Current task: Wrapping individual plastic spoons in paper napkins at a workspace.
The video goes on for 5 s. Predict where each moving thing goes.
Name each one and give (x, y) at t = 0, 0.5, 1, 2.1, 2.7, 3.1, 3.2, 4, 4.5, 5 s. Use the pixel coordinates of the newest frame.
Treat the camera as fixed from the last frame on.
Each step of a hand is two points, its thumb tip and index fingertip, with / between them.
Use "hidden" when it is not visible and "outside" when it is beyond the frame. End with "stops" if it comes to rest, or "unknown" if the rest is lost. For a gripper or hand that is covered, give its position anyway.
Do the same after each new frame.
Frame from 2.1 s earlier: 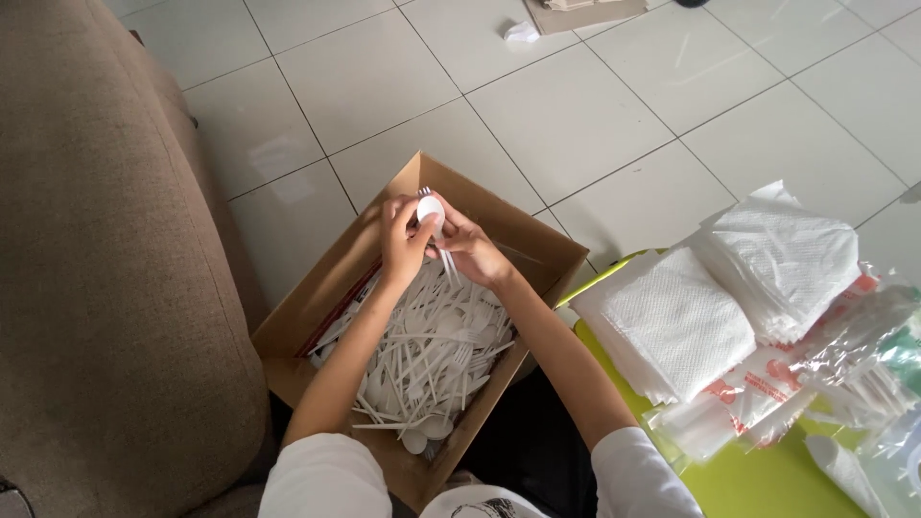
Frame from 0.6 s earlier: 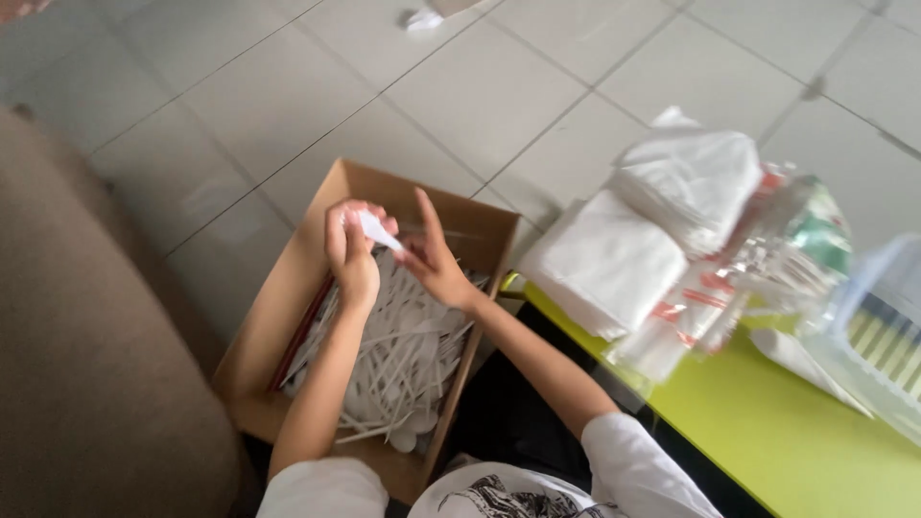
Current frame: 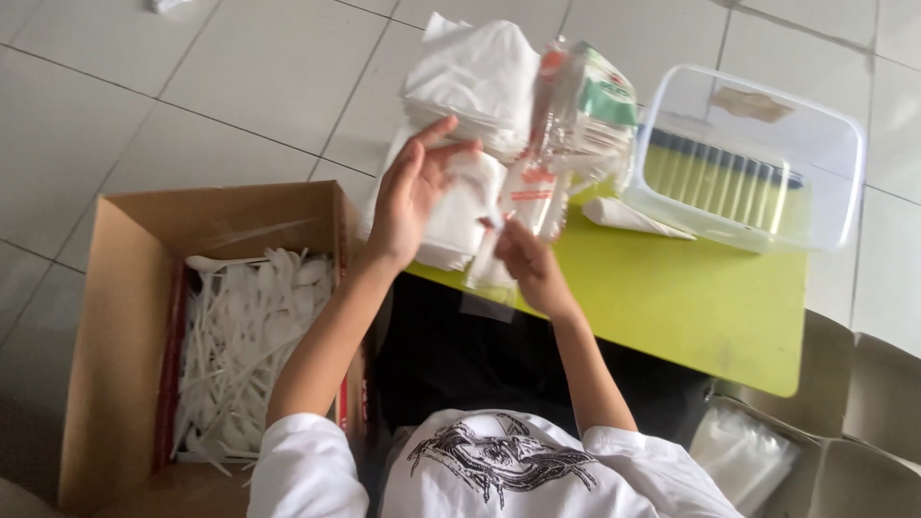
white plastic spoon and fork pair: (492, 226) (531, 181) (637, 191) (854, 353) (901, 436) (739, 369) (740, 397) (917, 435) (842, 359) (745, 327)
white paper napkin: (446, 201) (433, 194) (525, 182) (663, 244) (618, 292) (613, 285) (615, 286) (602, 281) (594, 279) (611, 281)
white paper napkin: hidden hidden hidden (738, 335) (858, 349) (778, 347) (777, 350) (786, 363) (759, 327) (763, 321)
left hand: (420, 147)/(448, 117) (471, 196)/(451, 160) (528, 188)/(536, 148) (658, 274)/(668, 234) (671, 341)/(677, 289) (672, 345)/(672, 287) (669, 344)/(691, 296) (687, 377)/(708, 345) (670, 366)/(679, 334) (681, 352)/(695, 315)
right hand: (503, 249)/(493, 223) (539, 230)/(521, 217) (619, 245)/(601, 224) (788, 357)/(785, 359) (809, 370)/(819, 383) (696, 373)/(687, 372) (703, 387)/(702, 388) (822, 410)/(821, 427) (777, 355)/(778, 360) (746, 355)/(764, 346)

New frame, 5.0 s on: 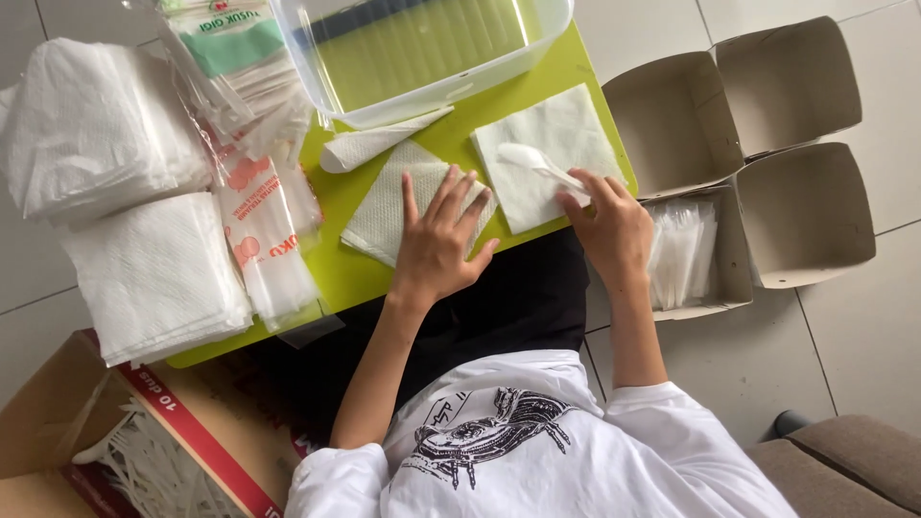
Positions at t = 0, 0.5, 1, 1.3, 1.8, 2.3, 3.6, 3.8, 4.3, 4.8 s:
white plastic spoon and fork pair: (544, 167) (565, 134) (503, 167) (498, 172) (481, 153) (475, 192) (380, 213) (364, 198) (388, 108) (364, 186)
white paper napkin: (412, 209) (411, 203) (407, 223) (400, 216) (420, 228) (406, 241) (422, 224) (425, 233) (426, 213) (416, 226)
clear plastic container: (424, 40) (424, 40) (424, 40) (424, 40) (424, 40) (424, 40) (424, 40) (424, 40) (388, 32) (324, 152)
left hand: (498, 240)/(488, 194) (465, 240)/(450, 208) (432, 283)/(434, 258) (428, 269)/(435, 242) (453, 283)/(454, 266) (349, 246)/(347, 233) (450, 280)/(426, 241) (444, 276)/(426, 243) (440, 271)/(423, 236) (439, 275)/(419, 243)
right hand: (560, 194)/(571, 173) (589, 182)/(586, 169) (541, 198)/(531, 184) (535, 202)/(520, 184) (494, 198)/(495, 176) (468, 203)/(470, 198) (428, 199)/(418, 195) (407, 179)/(403, 174) (431, 85)/(423, 82) (408, 171)/(407, 172)

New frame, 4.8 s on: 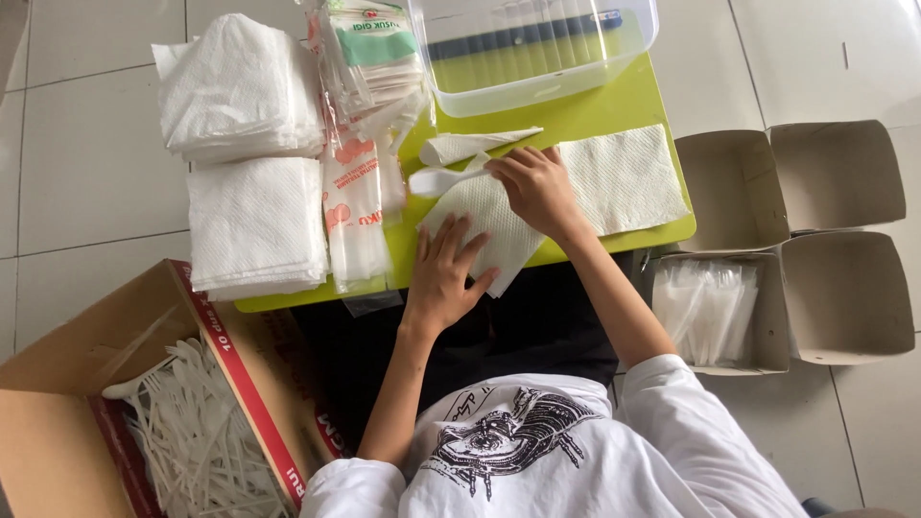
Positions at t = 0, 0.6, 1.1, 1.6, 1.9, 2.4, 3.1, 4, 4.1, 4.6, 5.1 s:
white plastic spoon and fork pair: (450, 178) (465, 163) (484, 236) (494, 237) (497, 236) (494, 237) (490, 240) hidden hidden hidden hidden
white paper napkin: (486, 223) (484, 212) (482, 205) (482, 205) (482, 205) (482, 205) (480, 204) (478, 200) stops
cone-shaped napkin cutlery roll: (472, 145) (485, 128) stops
left hand: (501, 269)/(489, 236) (505, 265)/(486, 229) (486, 247)/(490, 244) (476, 246)/(484, 244) (479, 242)/(485, 244) (478, 245)/(483, 246) (468, 254)/(481, 251) (458, 260)/(480, 222) (454, 258)/(480, 235) (456, 261)/(478, 247) (454, 254)/(466, 242)
right hand: (491, 172)/(490, 173) (508, 161)/(504, 161) (504, 240)/(499, 234) (539, 231)/(533, 229) (543, 232)/(536, 228) (547, 243)/(532, 230) (500, 272)/(497, 262) (488, 226)/(483, 220) (489, 226)/(482, 216) (500, 226)/(495, 225) (493, 244)/(491, 241)

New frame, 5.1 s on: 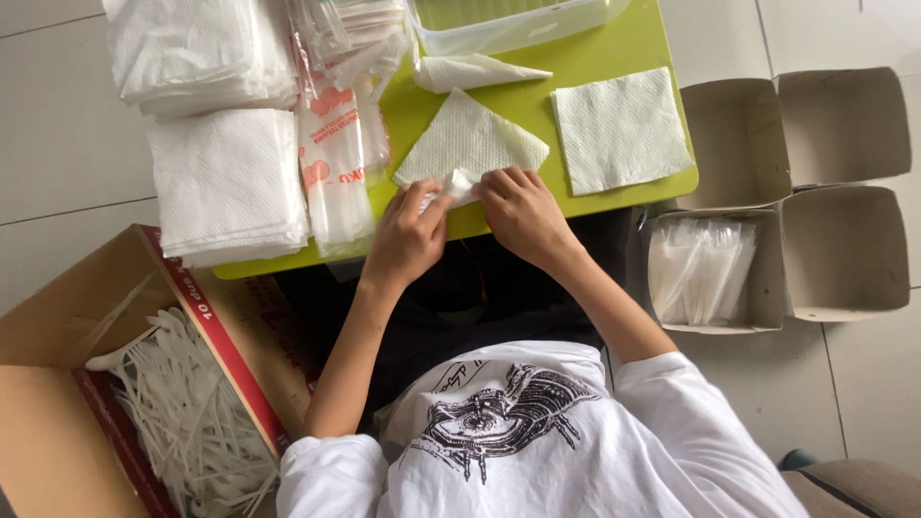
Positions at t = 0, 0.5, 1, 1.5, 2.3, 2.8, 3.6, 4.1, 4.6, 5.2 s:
white paper napkin: (468, 151) (471, 151) (470, 150) (474, 151) (474, 169) (475, 174) (475, 174) (476, 180) (472, 183) (468, 174)
left hand: (444, 213)/(456, 200) (442, 218)/(448, 198) (441, 208)/(447, 197) (435, 178)/(438, 175) (425, 204)/(427, 178) (416, 213)/(423, 195) (431, 211)/(420, 182) (430, 205)/(421, 191) (423, 217)/(426, 191) (425, 202)/(423, 164)
right hand: (484, 202)/(483, 199) (498, 201)/(481, 193) (503, 195)/(482, 186) (496, 188)/(490, 189) (511, 185)/(499, 182) (522, 176)/(509, 175) (528, 173)/(518, 163) (532, 170)/(525, 162) (534, 169)/(524, 157) (535, 165)/(524, 150)

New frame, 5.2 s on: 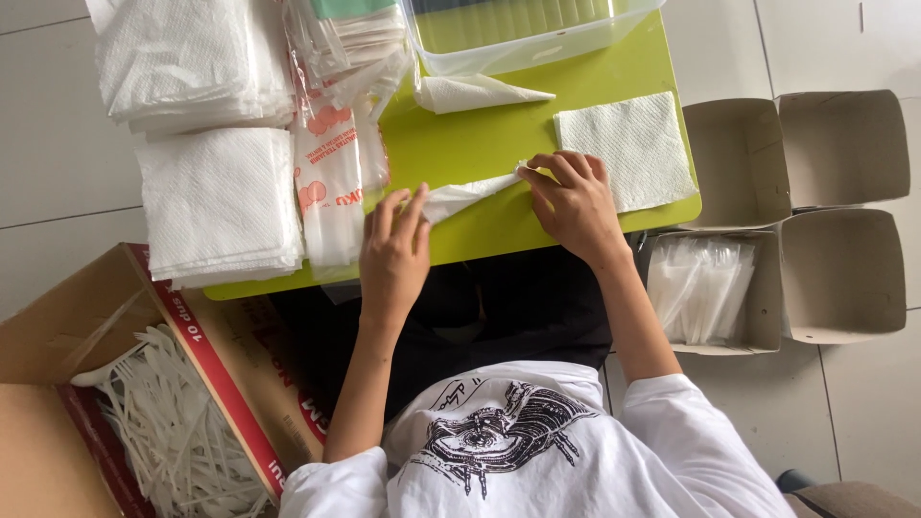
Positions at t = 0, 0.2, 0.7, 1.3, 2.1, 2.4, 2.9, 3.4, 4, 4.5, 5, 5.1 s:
white plastic spoon and fork pair: hidden hidden hidden (412, 237) (385, 177) (461, 203) (449, 174) (402, 144) hidden hidden hidden hidden
white paper napkin: (466, 196) (466, 194) (462, 204) (437, 233) (390, 190) (444, 221) (438, 197) (410, 160) (473, 168) (478, 173) (464, 165) (463, 157)
left hand: (422, 225)/(421, 188) (429, 230)/(426, 187) (413, 214)/(412, 194) (367, 205)/(397, 216) (368, 280)/(317, 233) (349, 303)/(322, 275) (334, 294)/(334, 262) (365, 290)/(357, 257) (472, 185)/(456, 154) (444, 184)/(448, 163) (421, 157)/(423, 152) (415, 154)/(420, 148)
right hand: (535, 189)/(524, 174) (531, 187)/(523, 176) (525, 195)/(525, 191) (510, 215)/(501, 208) (425, 264)/(417, 263) (404, 254)/(399, 250) (409, 244)/(404, 238) (450, 221)/(446, 213) (533, 162)/(518, 155) (556, 164)/(534, 157) (538, 155)/(534, 150) (537, 148)/(530, 143)

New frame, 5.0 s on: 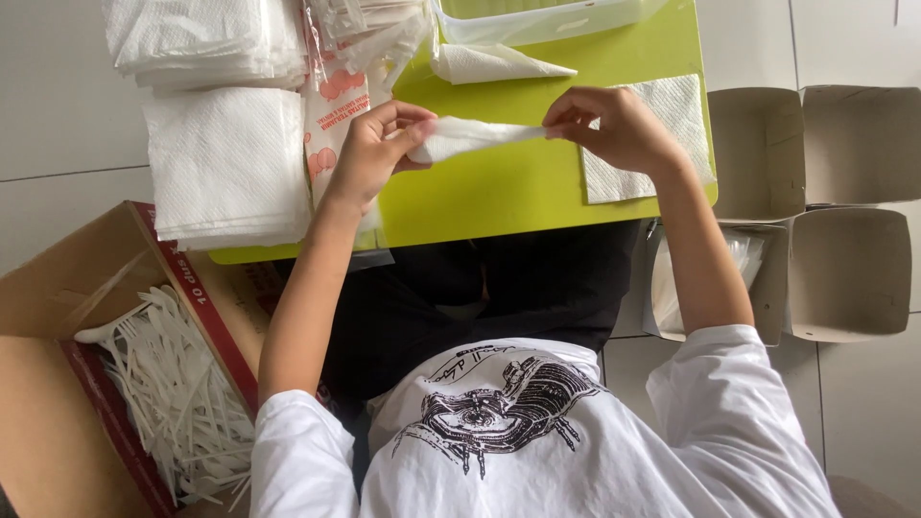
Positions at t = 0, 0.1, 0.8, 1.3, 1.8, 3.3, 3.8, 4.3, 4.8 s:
white paper napkin: (475, 135) (474, 127) (479, 116) (486, 103) stops
white paper napkin: (651, 138) (651, 138) (651, 138) (651, 138) (651, 138) (544, 166) stops
clear plastic container: (544, 14) (544, 14) (544, 14) (544, 14) (544, 14) (544, 14) (544, 14) outside outside
left hand: (431, 124)/(433, 120) (426, 121)/(431, 115) (428, 116)/(423, 121) (438, 104)/(427, 101) (448, 124)/(450, 104) (491, 230)/(513, 202) (507, 237)/(517, 199) stops
right hand: (551, 130)/(547, 124) (550, 122)/(544, 117) (546, 104)/(546, 105) (561, 96)/(558, 102) (564, 92)/(564, 82) (552, 244)/(556, 183) (579, 205)/(591, 141) outside (660, 23)/outside

